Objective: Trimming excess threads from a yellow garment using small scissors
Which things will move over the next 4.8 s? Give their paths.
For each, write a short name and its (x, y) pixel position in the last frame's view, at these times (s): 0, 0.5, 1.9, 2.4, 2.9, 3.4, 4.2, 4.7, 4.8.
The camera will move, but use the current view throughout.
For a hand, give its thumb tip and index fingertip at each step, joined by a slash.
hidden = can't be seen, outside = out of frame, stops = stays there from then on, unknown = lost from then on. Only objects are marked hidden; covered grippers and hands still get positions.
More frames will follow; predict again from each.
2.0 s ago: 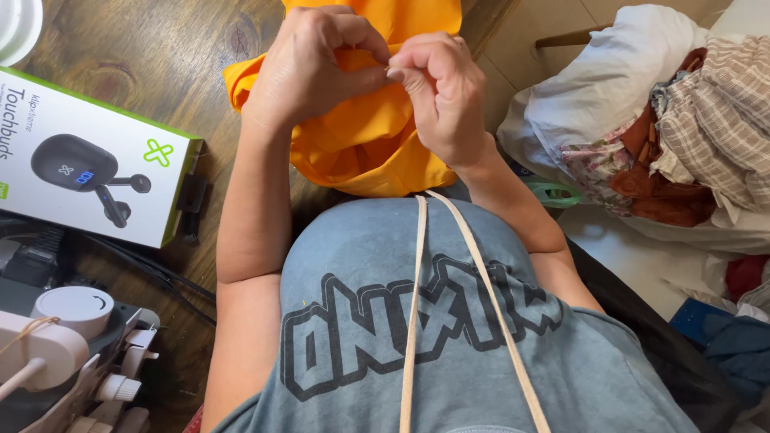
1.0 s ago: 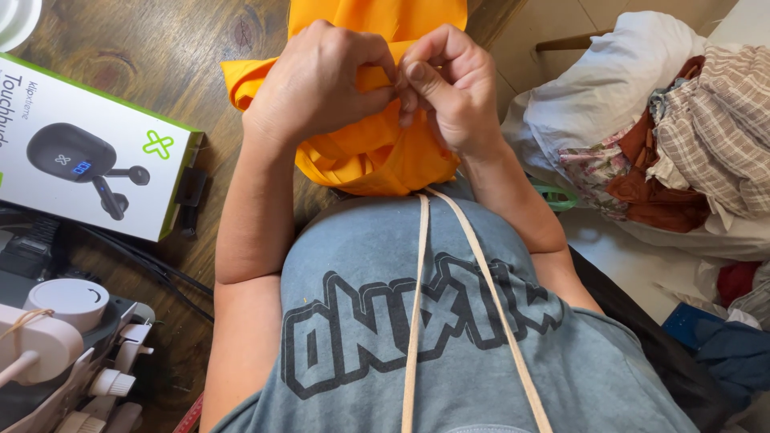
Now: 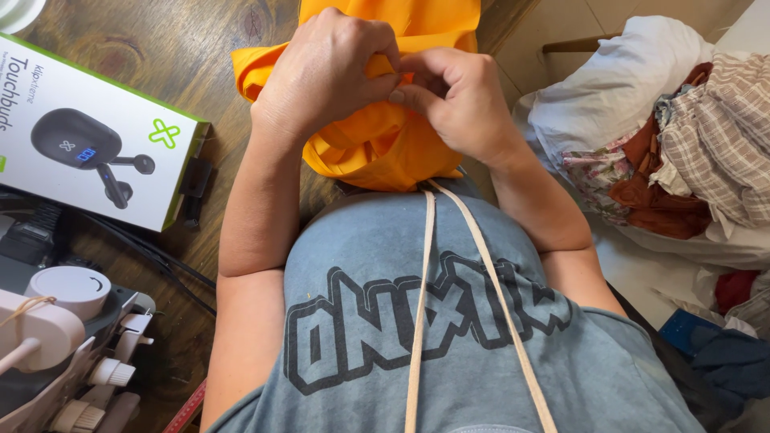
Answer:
yellow garment: (380, 125) (380, 124) outside outside (432, 22) (421, 49) (331, 22) (345, 35) (345, 28)
left hand: (407, 84)/(388, 64) (397, 84)/(399, 63) (458, 18)/(439, 32) (449, 17)/(424, 32) (361, 64)/(345, 63) outside outside/(420, 10) outside/(386, 0) (404, 5)/(380, 3)
right hand: (389, 93)/(392, 72) (436, 69)/(437, 80) (496, 2)/(509, 17) outside outside outside outside (438, 22)/(445, 29) (449, 15)/(453, 20)

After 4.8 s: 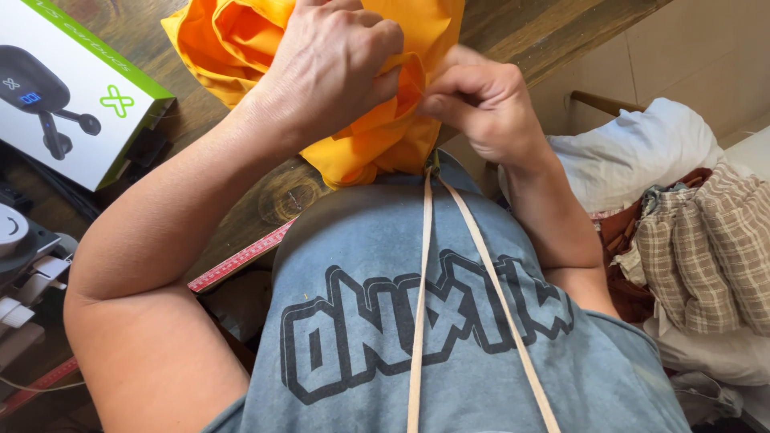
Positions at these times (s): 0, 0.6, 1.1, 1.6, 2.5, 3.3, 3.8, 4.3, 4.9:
yellow garment: (319, 78) (336, 76) (338, 67) (331, 50) (328, 55) (323, 37) (345, 32) (382, 55) (379, 91)
left hand: (389, 68)/(364, 61) (382, 90)/(360, 78) (361, 54)/(356, 74) (396, 105)/(357, 110) (390, 146)/(365, 143) (310, 135)/(308, 143) (367, 160)/(351, 161) (352, 155)/(343, 160) (368, 101)/(374, 107)
right hand: (419, 102)/(423, 106) (393, 78)/(401, 95) (396, 87)/(404, 103) (403, 121)/(400, 121) (391, 131)/(433, 152) (445, 131)/(470, 143) unknown

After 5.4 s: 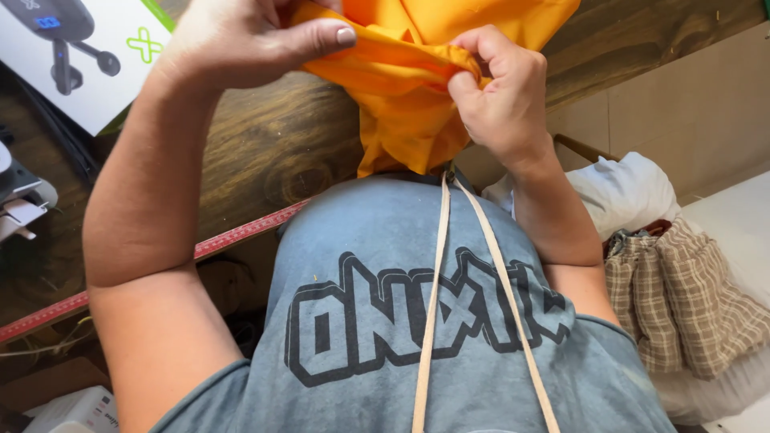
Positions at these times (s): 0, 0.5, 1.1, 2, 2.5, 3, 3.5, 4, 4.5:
yellow garment: (421, 66) (426, 58) (411, 72) (445, 60) (432, 56) (432, 54) (432, 11) (415, 21) (407, 27)
small green-handled thread snips: (449, 170) hidden hidden hidden (566, 168) (532, 35) (479, 53) (462, 60) outside
left hand: (346, 34)/(336, 27) (261, 28)/(246, 27) (397, 51)/(381, 81) outside (442, 0)/(415, 14) outside/(430, 20) (441, 8)/(465, 76) (440, 18)/(452, 55) outside
right hand: (466, 72)/(453, 56) (397, 122)/(390, 109) (397, 38)/outside (403, 178)/(413, 188) (550, 184)/(569, 138) (484, 49)/(500, 44) (467, 62)/(454, 68) (451, 63)/(443, 78) outside

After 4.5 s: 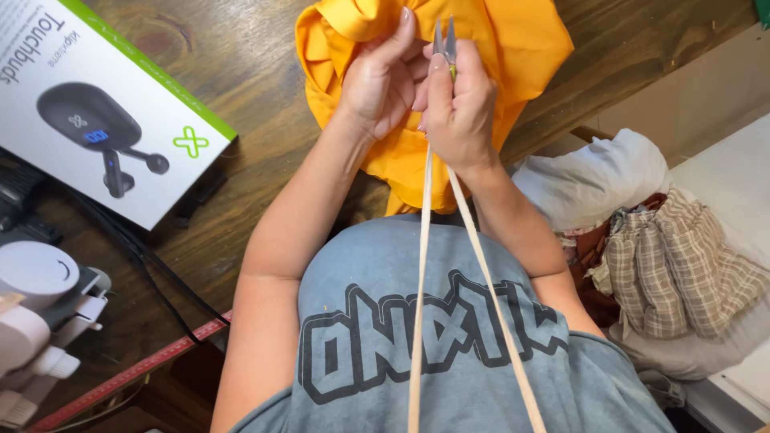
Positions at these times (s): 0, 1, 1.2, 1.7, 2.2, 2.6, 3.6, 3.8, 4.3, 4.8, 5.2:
yellow garment: (427, 90) (404, 129) (402, 130) (402, 126) (405, 126) (404, 126) (410, 123) stops
small green-handled thread snips: (445, 51) (434, 63) (432, 65) (428, 72) (435, 75) (436, 73) (450, 83) (445, 81) (446, 81) (446, 80) (450, 88)
left hand: (409, 13)/(420, 39) (406, 39)/(415, 51) (403, 38)/(419, 52) (408, 35)/(416, 75) (406, 32)/(415, 63) (408, 32)/(423, 71) (431, 33)/(404, 60) (427, 31)/(422, 66) (430, 32)/(412, 58) (427, 33)/(424, 66) (422, 35)/(406, 56)
right hand: (440, 58)/(427, 57) (427, 53)/(419, 83) (423, 42)/(415, 82) (427, 39)/(419, 73) (455, 47)/(417, 83) (457, 46)/(420, 79) (473, 63)/(430, 92) (468, 58)/(425, 89) (469, 60)/(427, 89) (472, 60)/(430, 89) (469, 70)/(430, 101)

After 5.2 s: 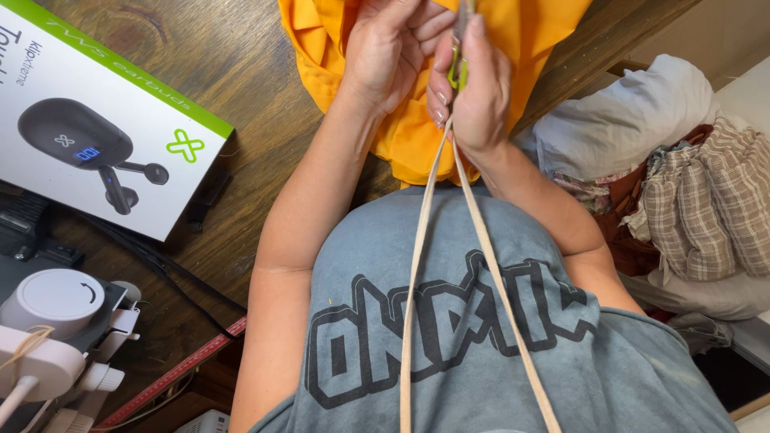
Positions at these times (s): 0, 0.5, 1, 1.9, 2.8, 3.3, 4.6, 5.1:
yellow garment: (416, 94) (418, 96) (417, 96) (416, 97) (417, 97) (416, 97) (434, 80) (426, 80)
small green-handled thread snips: (460, 51) (457, 44) (448, 44) (450, 42) (463, 29) (466, 33) (524, 48) (478, 23)
left hand: outside/(404, 16) outside/(405, 16) outside/(432, 45) outside/(426, 41) outside/(432, 35) outside/(449, 39) outside outside/(411, 15)
right hand: (480, 26)/(438, 68) (481, 15)/(434, 63) (470, 14)/(428, 62) (473, 10)/(429, 58) outside/(437, 41) (504, 0)/(447, 41) (500, 59)/(505, 62) (462, 27)/(465, 52)

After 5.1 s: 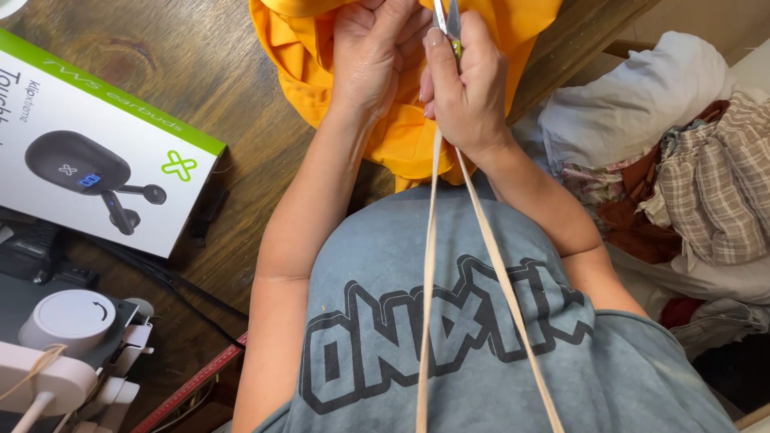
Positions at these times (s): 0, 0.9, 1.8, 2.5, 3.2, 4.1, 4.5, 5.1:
yellow garment: (407, 87) (404, 86) (401, 90) (374, 76) (377, 89) (380, 81) (376, 73) (379, 75)
small green-handled thread snips: (449, 26) (444, 24) (447, 27) (393, 2) (398, 8) (400, 11) (404, 8) (412, 16)
left hand: outside/(385, 25) outside/(414, 15) outside/(401, 46) outside/(349, 20) outside/(352, 30) outside/(346, 26) outside outside
right hand: (433, 32)/(440, 56) (429, 31)/(436, 56) (430, 31)/(440, 54) (374, 8)/(376, 17) outside/(382, 38) (384, 6)/(384, 6) (393, 10)/(387, 0) (401, 6)/(395, 20)

